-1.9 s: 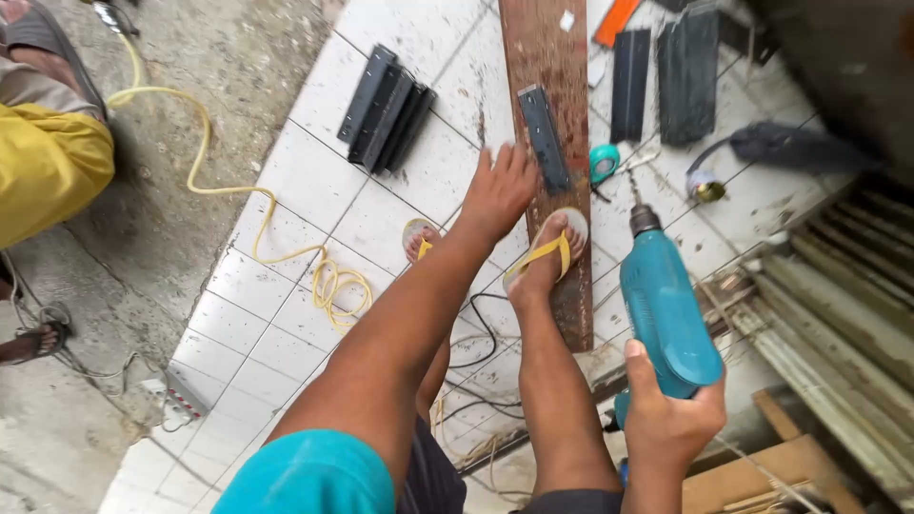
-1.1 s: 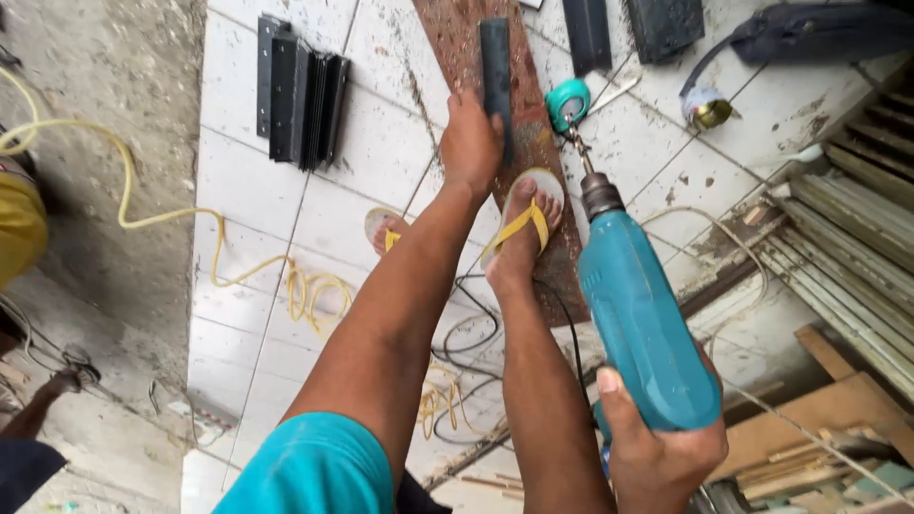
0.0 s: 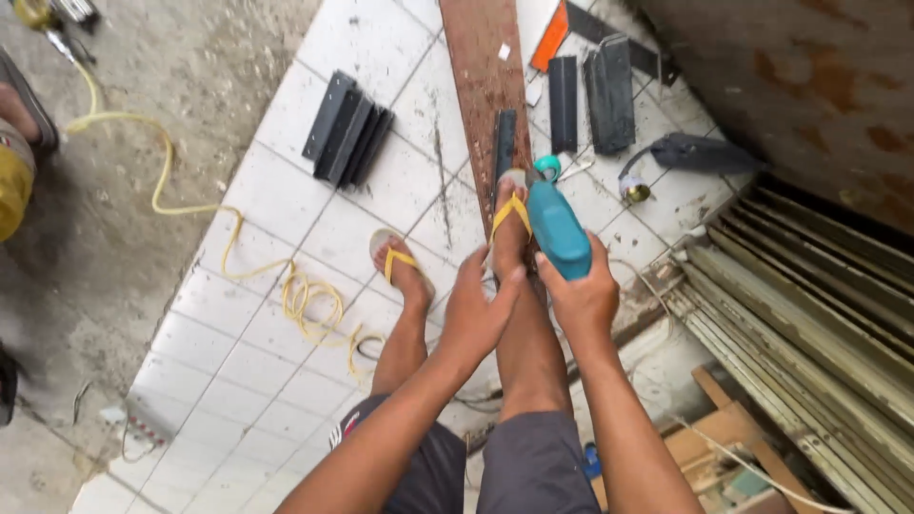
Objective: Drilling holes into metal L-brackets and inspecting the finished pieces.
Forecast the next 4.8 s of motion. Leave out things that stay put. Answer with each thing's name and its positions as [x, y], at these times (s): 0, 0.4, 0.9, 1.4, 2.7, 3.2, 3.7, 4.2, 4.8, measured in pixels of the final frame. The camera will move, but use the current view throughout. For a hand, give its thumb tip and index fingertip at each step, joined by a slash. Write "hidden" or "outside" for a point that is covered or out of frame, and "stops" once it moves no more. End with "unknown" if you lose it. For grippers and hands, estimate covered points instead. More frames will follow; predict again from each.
teal Makita electric drill: [557, 228] [540, 198] [537, 193] [535, 178] [531, 160] [539, 167] [537, 156] [534, 151] [530, 116]
left hand: [524, 272]/[485, 247] [577, 215]/[523, 191] [576, 212]/[520, 187] [564, 187]/[517, 174] [559, 163]/[526, 166] [569, 180]/[523, 167] [565, 163]/[516, 152] [562, 161]/[514, 150] [553, 119]/[520, 128]
right hand: [542, 256]/[586, 234] [541, 241]/[572, 208] [542, 245]/[565, 208] [544, 239]/[559, 221] [550, 218]/[561, 189] [553, 233]/[572, 193] [550, 220]/[570, 182] [543, 215]/[562, 182] [548, 187]/[559, 168]

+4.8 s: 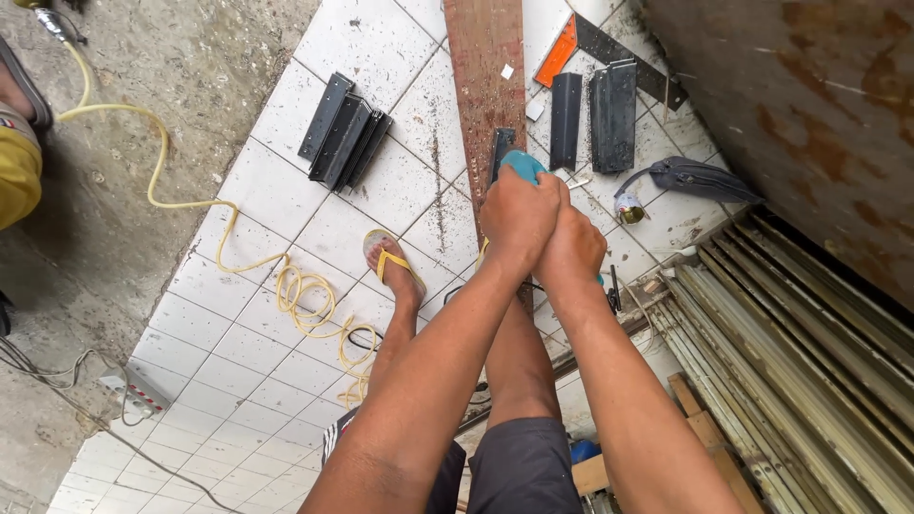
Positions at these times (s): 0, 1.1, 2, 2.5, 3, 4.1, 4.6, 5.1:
teal Makita electric drill: [523, 170] [523, 176] [584, 315] [583, 293] [580, 287] [641, 322] [613, 309] [607, 314]
dark metal L-bracket: [501, 150] [501, 150] [501, 150] [432, 166] [345, 123] [340, 137] stops
dark metal L-bracket: [566, 121] [566, 121] [566, 121] [566, 121] [566, 121] [555, 138] [476, 175] [482, 154]
left hand: [544, 178]/[513, 175] [538, 187]/[518, 186] [480, 215]/[458, 221] [420, 180]/[421, 180] [350, 145]/[331, 139] [545, 151]/[533, 159] [483, 194]/[472, 201] [479, 175]/[472, 163]
right hand: [534, 242]/[546, 225] [530, 244]/[546, 198] [576, 345]/[580, 331] [580, 317]/[579, 301] [575, 314]/[575, 301] [643, 348]/[612, 335] [612, 333]/[601, 321] [607, 337]/[597, 323]

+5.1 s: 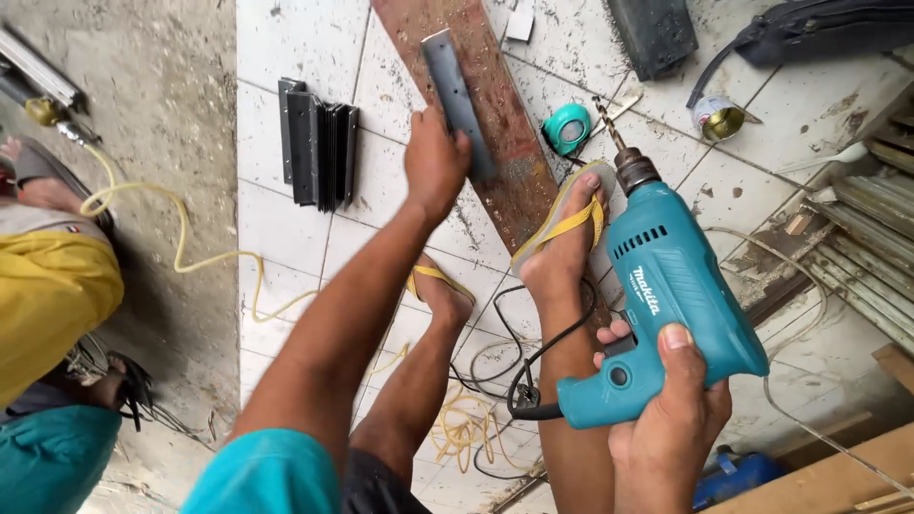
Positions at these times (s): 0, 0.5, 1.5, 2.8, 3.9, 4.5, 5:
teal Makita electric drill: [674, 286] [736, 317] [837, 337] [808, 262] [473, 132] [428, 76] [435, 75]
dark metal L-bracket: [457, 103] [490, 97] stops
left hand: [459, 132]/[448, 119] [460, 280]/[438, 262] [380, 441]/[376, 435] [417, 425]/[408, 436] [466, 121]/[428, 124] [442, 69]/[436, 105] [461, 66]/[447, 110]
right hand: [677, 330]/[662, 305] [726, 366]/[734, 343] [825, 351]/[843, 354] [782, 297]/[806, 282] [522, 220]/[553, 149] [484, 176]/[485, 84] [499, 180]/[497, 113]

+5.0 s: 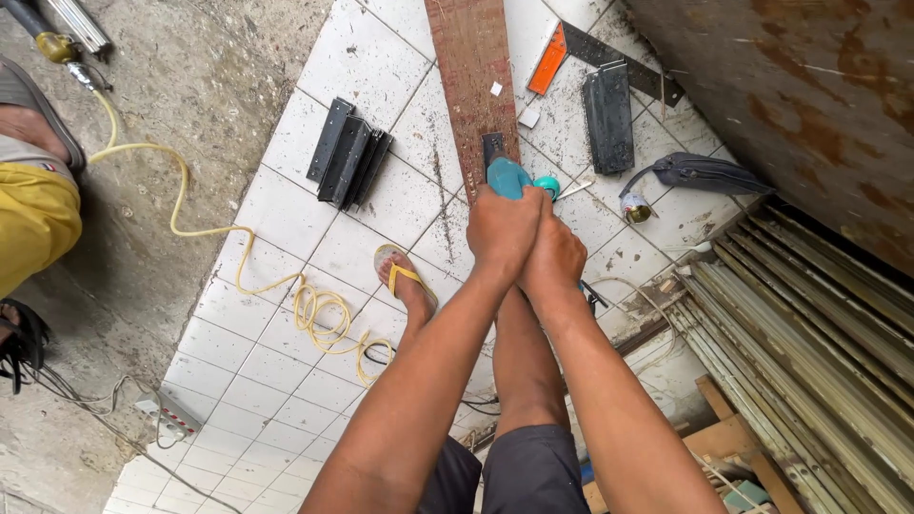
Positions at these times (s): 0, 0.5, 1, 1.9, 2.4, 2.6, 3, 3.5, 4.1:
teal Makita electric drill: [507, 181] [522, 262] [508, 245] [503, 240] [505, 237] [504, 234] [502, 210] [508, 208] [520, 276]
left hand: [535, 193]/[508, 200] [549, 284]/[502, 237] [533, 273]/[501, 254] [519, 261]/[494, 250] [524, 258]/[500, 248] [524, 250]/[500, 244] [526, 222]/[502, 227] [534, 220]/[509, 227] [547, 313]/[505, 255]
right hand: [528, 244]/[532, 205] [539, 311]/[557, 272] [524, 294]/[537, 258] [520, 291]/[529, 248] [518, 288]/[534, 245] [517, 281]/[531, 241] [519, 267]/[526, 233] [527, 266]/[531, 235] [530, 319]/[550, 288]

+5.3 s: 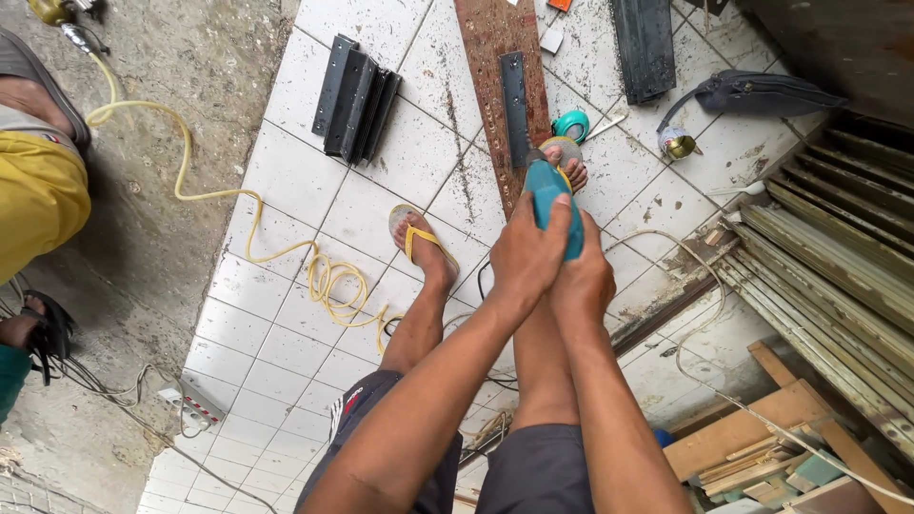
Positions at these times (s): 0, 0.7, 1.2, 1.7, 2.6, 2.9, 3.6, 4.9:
teal Makita electric drill: [551, 203] [617, 226] [618, 222] [635, 213] [541, 198] [526, 160] [522, 138] [521, 110]
dark metal L-bracket: [516, 110] [495, 106] [502, 86] [516, 98] stops
left hand: [564, 197]/[535, 196] [500, 138]/[505, 108] [539, 119]/[525, 120] [409, 242]/[399, 246] [449, 225]/[443, 230] [564, 143]/[501, 136] [555, 137]/[504, 130] [544, 117]/[501, 126]
right hand: [550, 242]/[574, 208] [590, 258]/[637, 245] [589, 257]/[630, 251] [595, 252]/[654, 242] [522, 236]/[578, 209] [535, 216]/[567, 178] [534, 207]/[563, 162] [545, 170]/[552, 113]

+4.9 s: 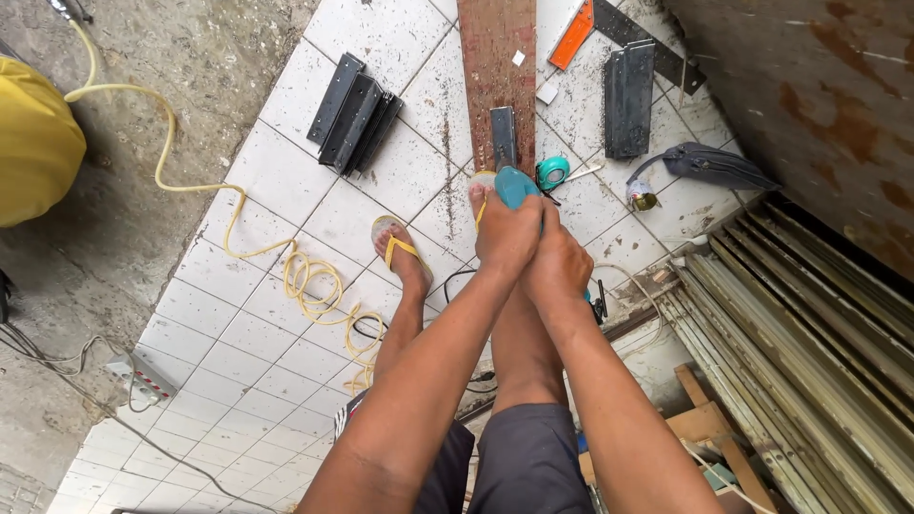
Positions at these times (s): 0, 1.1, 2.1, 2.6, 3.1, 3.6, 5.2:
teal Makita electric drill: [516, 190] [510, 179] [510, 161] [508, 164] [492, 262] outside [506, 359]
left hand: [535, 205]/[495, 194] [536, 199]/[496, 185] [527, 160]/[504, 174] [522, 160]/[504, 172] [426, 243]/[443, 258] outside [334, 242]/[336, 252]
right hand: [530, 246]/[541, 197] [519, 240]/[542, 191] [521, 210]/[536, 163] [513, 213]/[530, 163] [474, 303]/[522, 257] outside [490, 347]/[530, 352]

